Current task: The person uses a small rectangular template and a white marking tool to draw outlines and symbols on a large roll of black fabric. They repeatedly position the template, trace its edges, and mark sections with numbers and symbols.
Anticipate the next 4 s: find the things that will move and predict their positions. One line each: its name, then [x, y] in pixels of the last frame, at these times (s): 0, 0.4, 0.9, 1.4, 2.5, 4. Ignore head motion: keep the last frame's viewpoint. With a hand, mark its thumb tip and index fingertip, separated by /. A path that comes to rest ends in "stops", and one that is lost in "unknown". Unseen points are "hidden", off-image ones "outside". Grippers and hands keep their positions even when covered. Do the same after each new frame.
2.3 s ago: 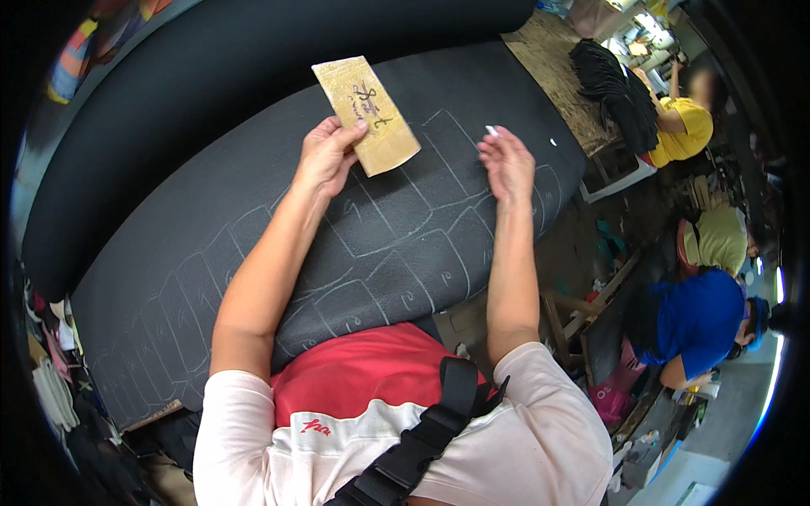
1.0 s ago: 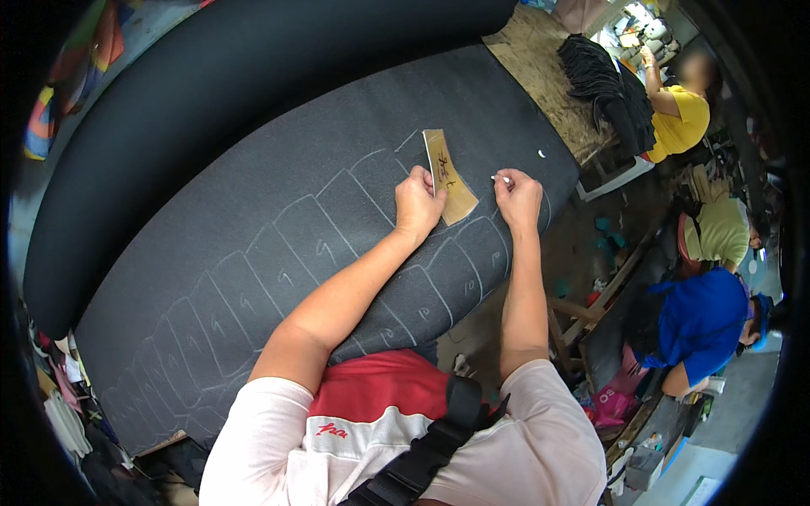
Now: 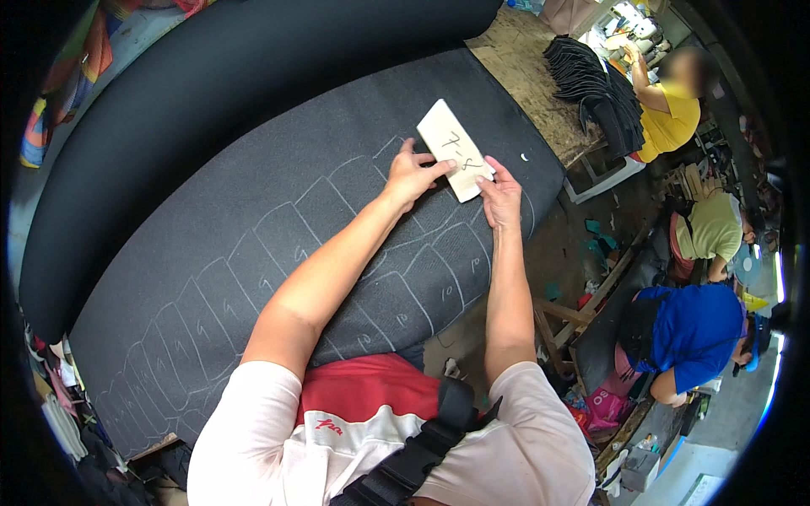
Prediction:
tan and cream cardboard template: [456, 151] [457, 159] [444, 160] [446, 175] [444, 162] [479, 144]
white chalk stick: [496, 166] [501, 160] [483, 159] [407, 138] [462, 204] [480, 180]
left hand: [448, 163]/[431, 147] [451, 186]/[455, 163] [455, 189]/[440, 158] [453, 191]/[440, 157] [453, 191]/[438, 160] [471, 174]/[466, 144]
right hand: [477, 176]/[484, 156] [497, 166]/[503, 156] [479, 169]/[484, 154] [415, 137]/[413, 131] [477, 201]/[477, 202] [481, 179]/[498, 153]

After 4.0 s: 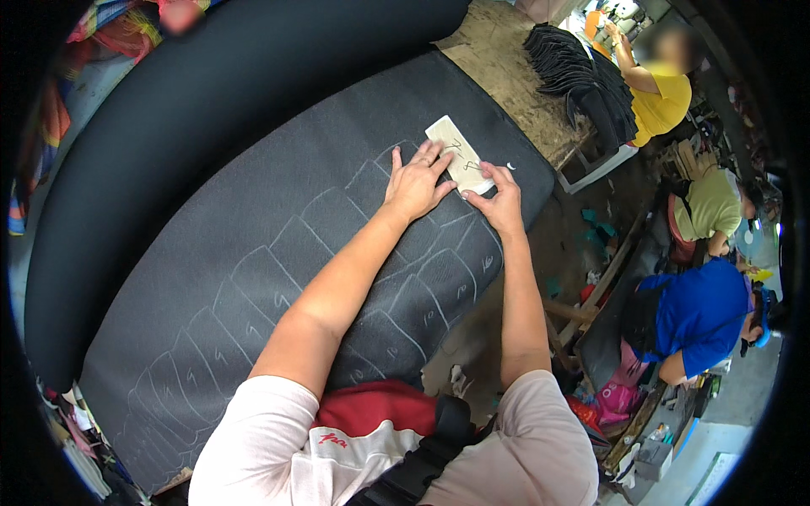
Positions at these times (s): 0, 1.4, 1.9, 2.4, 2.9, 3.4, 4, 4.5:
tan and cream cardboard template: [459, 156] [457, 167] [457, 177] [455, 166] [457, 163] [484, 141] [475, 145] [470, 146]
white chalk stick: [464, 195] [486, 165] [422, 144] [441, 180] [460, 219] [521, 151] [507, 140] hidden
left hand: [454, 190]/[446, 157] [468, 198]/[457, 159] [467, 194]/[455, 160] [467, 196]/[454, 160] [455, 186]/[438, 147] [501, 194]/[509, 181] [482, 174]/[475, 147] [480, 174]/[473, 155]
right hand: [465, 193]/[481, 163] [484, 185]/[484, 161] [430, 140]/[429, 135] [465, 148]/[466, 144] [460, 213]/[457, 210] [519, 163]/[522, 145] [503, 150]/[505, 138] [456, 110]/[458, 108]

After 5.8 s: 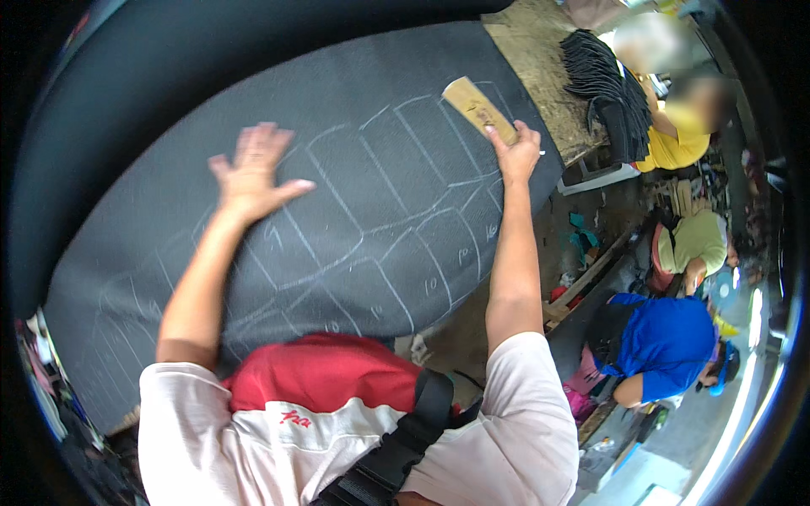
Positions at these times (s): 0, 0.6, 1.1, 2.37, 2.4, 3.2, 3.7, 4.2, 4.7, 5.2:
tan and cream cardboard template: [480, 111] [489, 147] [413, 208] [289, 288] stops
white chalk stick: [542, 152] [528, 162] [458, 214] [357, 204] [349, 200] [351, 170] [383, 154] [428, 137] [464, 130] hidden
black fabric sheet with its roll: [310, 196] hidden hidden [286, 217] stops
right hand: [490, 131]/[519, 125] [501, 162]/[519, 151] [452, 232]/[458, 216] [360, 216]/[357, 207] [353, 209]/[349, 199] [355, 173]/[353, 169] [389, 157]/[388, 151] [430, 140]/[431, 135] [461, 132]/[461, 128] [478, 130]/[478, 128]

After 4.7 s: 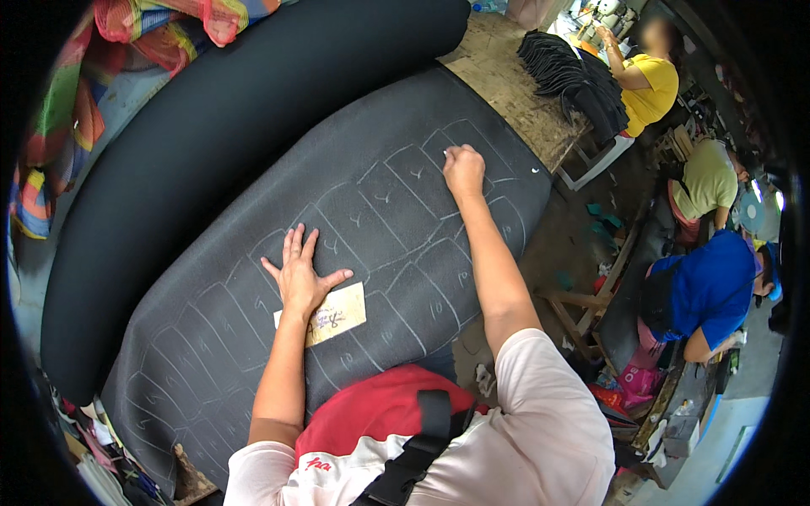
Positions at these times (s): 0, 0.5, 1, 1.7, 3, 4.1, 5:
tan and cream cardboard template: [323, 315] [323, 315] [323, 315] [259, 413] [132, 377] [272, 480] [268, 490]
black fabric sheet with its roll: [316, 259] [316, 259] [316, 259] [309, 275] [313, 275] [326, 286] [300, 304]
right hand: [444, 155]/[444, 152] [460, 150]/[460, 148] [478, 149]/[477, 148] [375, 211]/[389, 187] [472, 162]/[504, 152] [475, 288]/[466, 287] [437, 241]/[432, 239]

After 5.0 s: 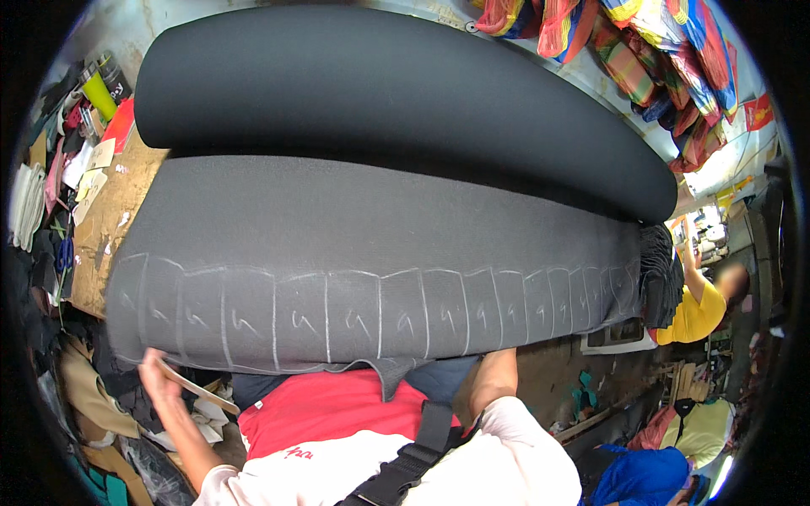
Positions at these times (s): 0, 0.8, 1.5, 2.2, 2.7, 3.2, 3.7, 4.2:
tan and cream cardboard template: [199, 390] [212, 381] [194, 357] [208, 342] [207, 352] [198, 351] [197, 335] [249, 268]
black fabric sheet with its roll: [373, 266] [384, 283] [384, 281] [396, 261] [389, 254] [403, 267] [395, 276] [340, 265]
left hand: [161, 352]/[161, 362] [189, 342]/[189, 352] [165, 337]/[174, 330] [215, 274]/[193, 246] [210, 281]/[189, 255] [204, 279]/[183, 255] [181, 257]/[176, 256] [203, 245]/[203, 243]
right hand: [510, 309]/[504, 305] [525, 338]/[522, 334] [428, 238]/[461, 218] [574, 130]/[592, 155] [585, 269]/[598, 285] [609, 308]/[616, 316] [609, 302]/[615, 302] [311, 257]/[318, 212]

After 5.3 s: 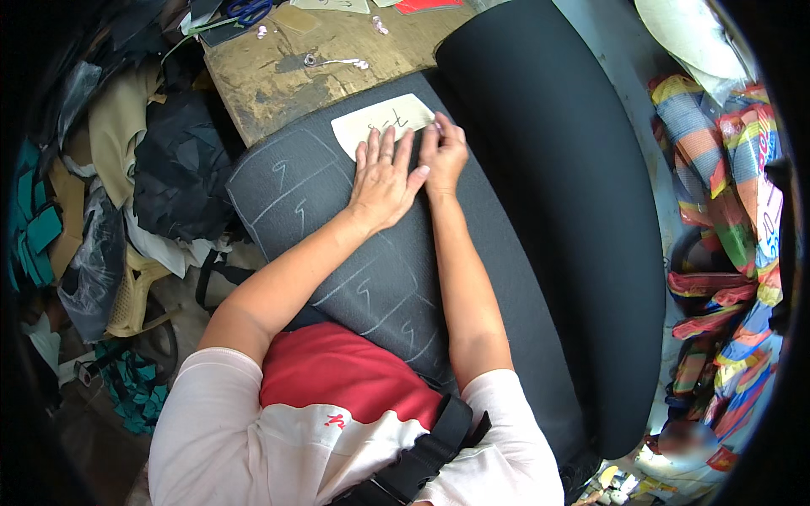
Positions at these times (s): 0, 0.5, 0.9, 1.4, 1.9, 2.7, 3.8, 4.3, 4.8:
tan and cream cardboard template: [381, 124] [371, 120] [379, 117] [391, 115] [373, 121] [384, 116] [398, 161] [393, 159] [400, 158]
white chalk stick: hidden [390, 124] [360, 137] hidden hidden hidden [438, 158] [437, 131] hidden
left hand: [424, 170]/[406, 131] [411, 169]/[387, 134] [412, 168]/[404, 136] [415, 181]/[406, 146] [408, 169]/[391, 131] [365, 126]/[384, 103] [369, 177]/[401, 142] [364, 177]/[399, 142] [367, 169]/[400, 139]
right hand: [429, 125]/[436, 114] [391, 129]/[389, 122] [366, 140]/[360, 135] [343, 126]/[338, 122] [406, 81]/[412, 83] [351, 152]/[351, 151] [441, 161]/[445, 155] [443, 133]/[444, 133] [385, 191]/[386, 190]

